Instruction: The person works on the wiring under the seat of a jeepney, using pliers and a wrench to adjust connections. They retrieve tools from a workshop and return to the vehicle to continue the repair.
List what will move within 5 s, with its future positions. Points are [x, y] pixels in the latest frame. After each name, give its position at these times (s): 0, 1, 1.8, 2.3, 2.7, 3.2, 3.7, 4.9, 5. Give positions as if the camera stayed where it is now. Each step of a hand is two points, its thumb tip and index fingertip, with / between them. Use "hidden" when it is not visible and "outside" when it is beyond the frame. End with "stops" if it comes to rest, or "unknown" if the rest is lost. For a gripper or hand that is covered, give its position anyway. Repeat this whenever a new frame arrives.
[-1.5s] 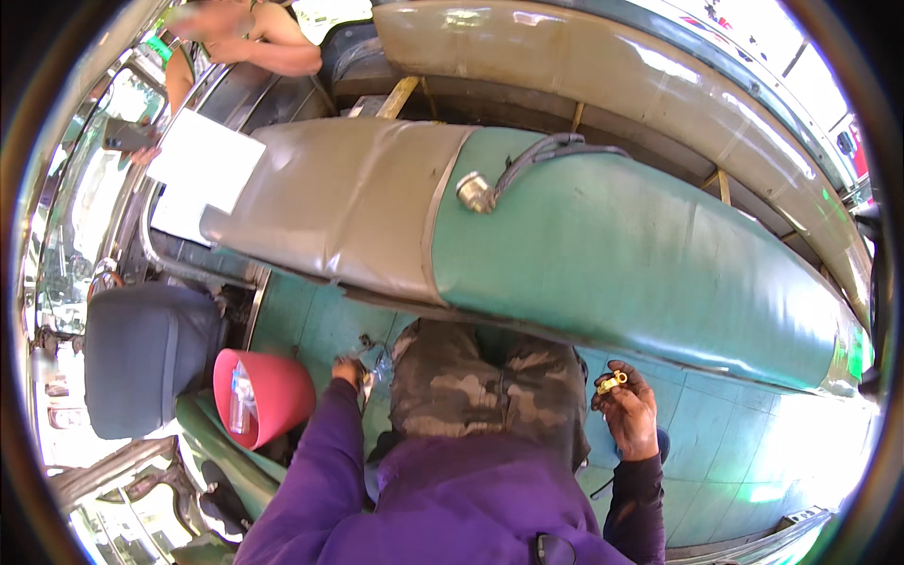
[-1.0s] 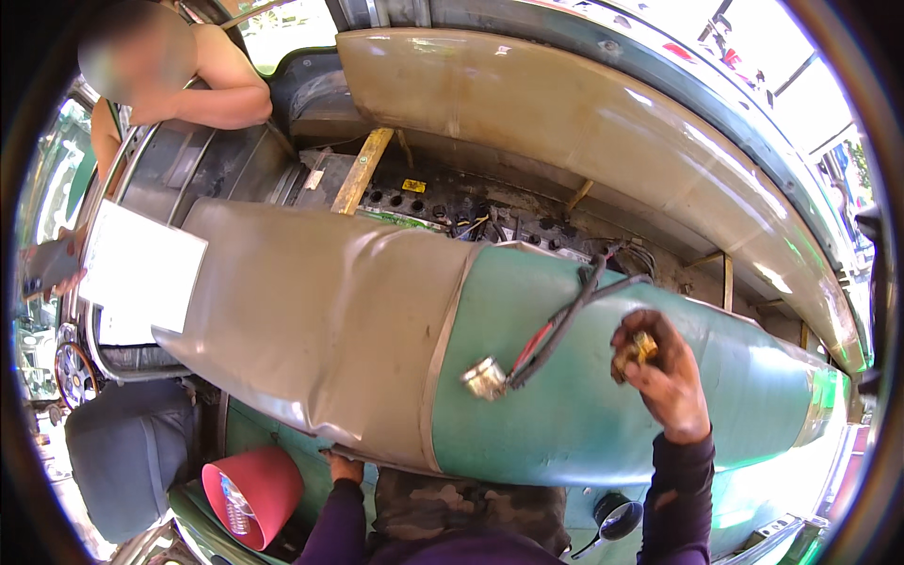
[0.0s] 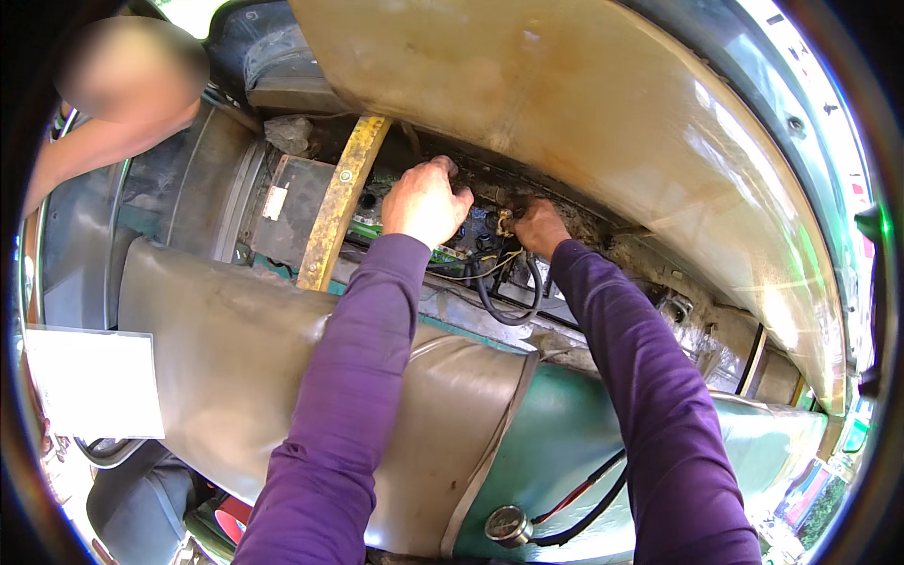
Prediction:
left hand: [463, 193]/[448, 174] [473, 193]/[454, 175] [475, 194]/[458, 175] [464, 192]/[450, 176] [473, 256]/[468, 225] [465, 509]/[463, 486] [440, 540]/[437, 515] outside outside
right hand: [501, 221]/[510, 215] [498, 231]/[504, 207] [504, 236]/[494, 216] [612, 345]/[617, 294] outside [481, 501]/[486, 482] [517, 550]/[519, 532] outside outside

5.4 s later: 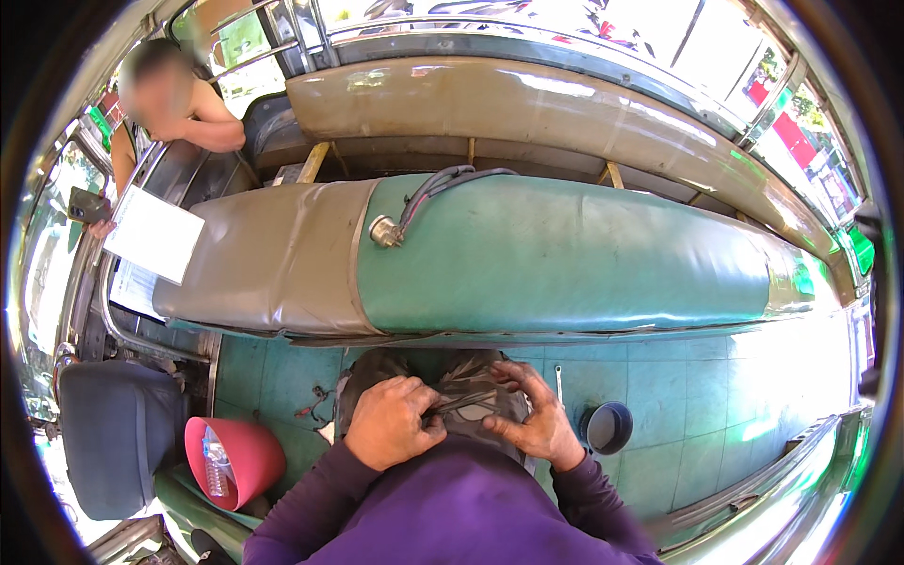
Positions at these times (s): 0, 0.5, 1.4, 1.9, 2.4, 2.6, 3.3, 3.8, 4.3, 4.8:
dark-framed eyeglasses: [466, 407] [453, 422] [510, 429] hidden hidden hidden hidden hidden hidden hidden
left hand: [439, 422]/[433, 403] [437, 432]/[432, 419] [296, 500]/[270, 462] unknown
right hand: [486, 418]/[493, 374] [482, 434]/[481, 416] [660, 447]/[682, 386] [770, 562]/[756, 509] [691, 226]/[690, 203] [511, 151]/[516, 132] [414, 183]/[416, 182] [401, 201]/[399, 187] [406, 187]/[414, 173] [403, 201]/[404, 186]

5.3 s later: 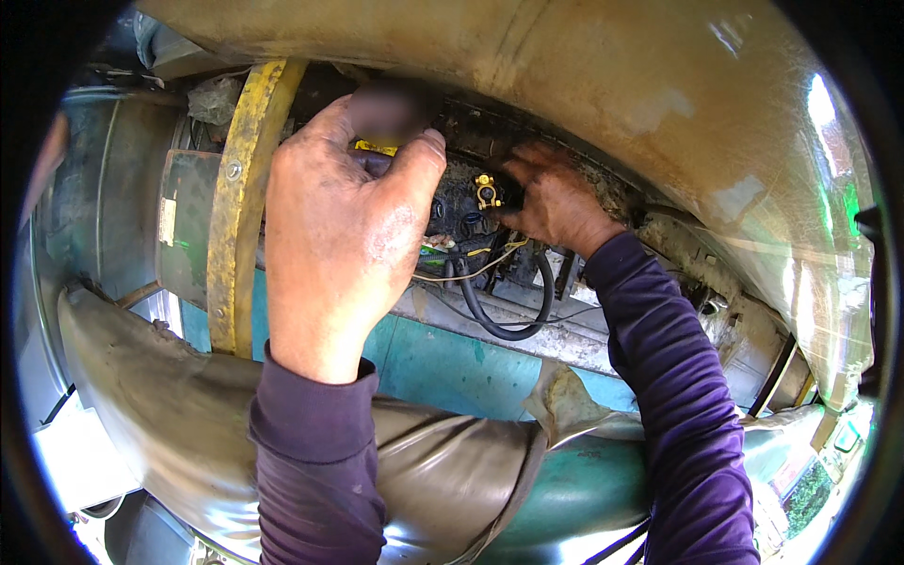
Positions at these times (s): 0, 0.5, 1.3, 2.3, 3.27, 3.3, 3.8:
left hand: [430, 135]/[400, 119] [440, 138]/[401, 111] [446, 141]/[416, 125] [425, 119]/[406, 101] stops
right hand: [501, 220]/[501, 164] [497, 212]/[503, 165] [491, 210]/[502, 161] [497, 213]/[504, 170] [504, 222]/[498, 181] stops

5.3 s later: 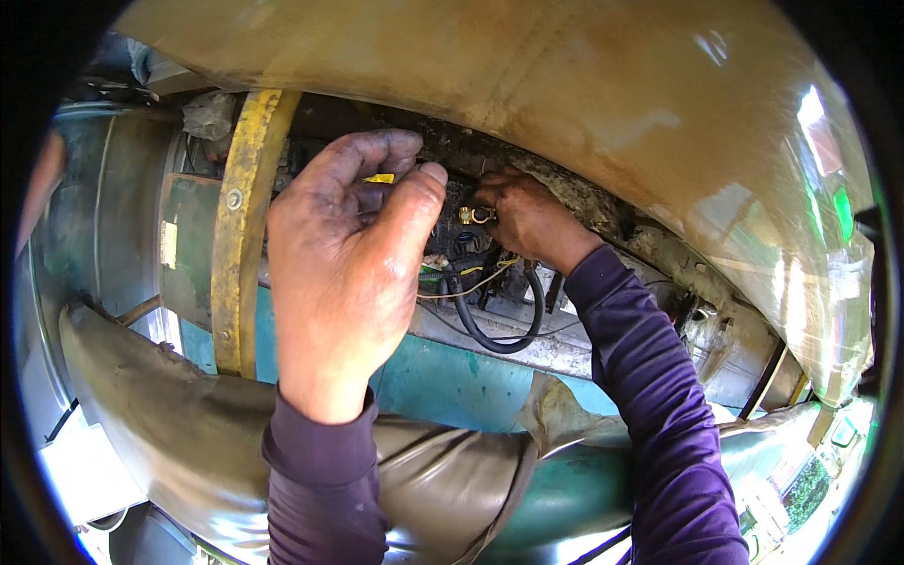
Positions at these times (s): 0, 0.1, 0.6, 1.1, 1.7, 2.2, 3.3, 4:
brass battery terminal clamp: [477, 215] [478, 212] [722, 487] outside outside stops
old grey battery terminal clamp: hidden hidden hidden hidden hidden [347, 472] [342, 536] [359, 546]
left hand: [430, 160]/[413, 151] [433, 167]/[412, 158] [429, 119]/[415, 107] outside [359, 518]/[344, 510] [359, 475]/[354, 469] [335, 542]/[346, 536] [360, 555]/[358, 544]
right hand: [494, 230]/[476, 203] [491, 226]/[479, 196] [712, 518]/[729, 461] outside outside [556, 552]/[558, 545] [522, 552]/[528, 544] [547, 549]/[551, 540]

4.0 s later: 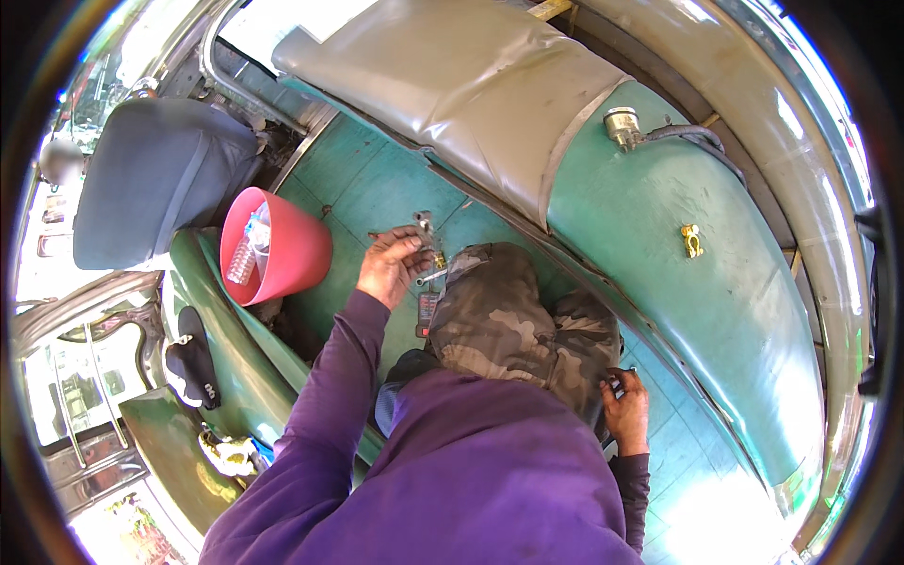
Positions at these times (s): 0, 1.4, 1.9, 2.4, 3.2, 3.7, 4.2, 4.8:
old grey battery terminal clamp: [424, 226] [610, 418] [566, 490] [604, 494] outside outside outside outside
left hand: [412, 240]/[416, 234] [590, 271]/[600, 262] [756, 355]/[777, 336] [733, 332]/[759, 321] [705, 488]/[712, 469] [756, 520]/[757, 512] [751, 550]/[752, 541] [756, 561]/[757, 556]
right hand: [605, 385]/[610, 374] [601, 412]/[608, 412] [568, 484]/[569, 483] [606, 494]/[601, 489] outside outside outside outside

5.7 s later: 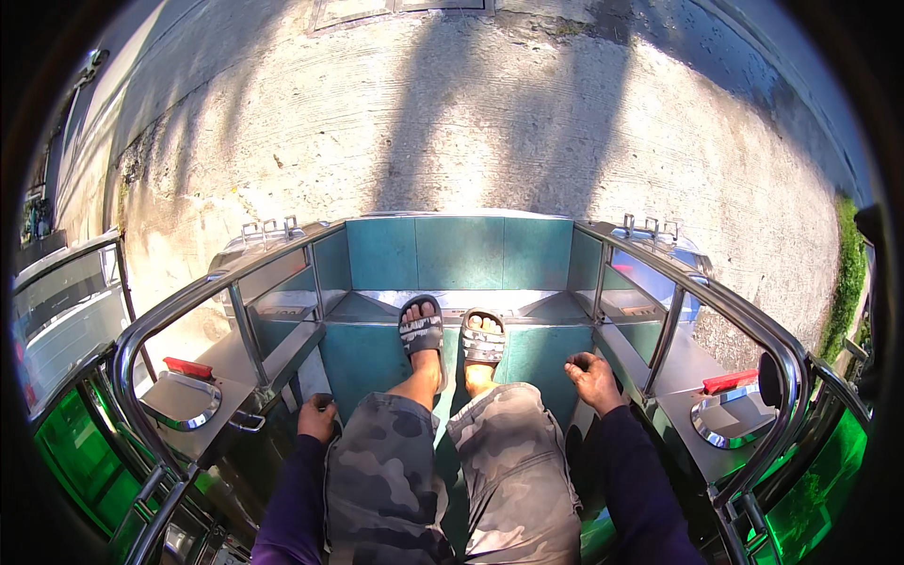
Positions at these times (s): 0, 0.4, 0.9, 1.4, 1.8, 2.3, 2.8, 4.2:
old grey battery terminal clamp: [578, 363] [582, 264] [596, 179] [655, 216] [688, 241] [695, 321] hidden [695, 505]
left hand: [334, 405]/[330, 399] [339, 319]/[335, 316] [389, 104]/[387, 104] [550, 46]/[547, 46] [752, 107]/[750, 107] [749, 208]/[746, 203] [771, 354]/[770, 351] [743, 454]/[744, 452]
right hand: [569, 367]/[569, 364] [573, 263]/[574, 263] [588, 176]/[588, 184] [654, 145]/[651, 149] [695, 235]/[687, 236] [700, 316]/[694, 315] [705, 367]/[702, 364] [698, 503]/[696, 502]

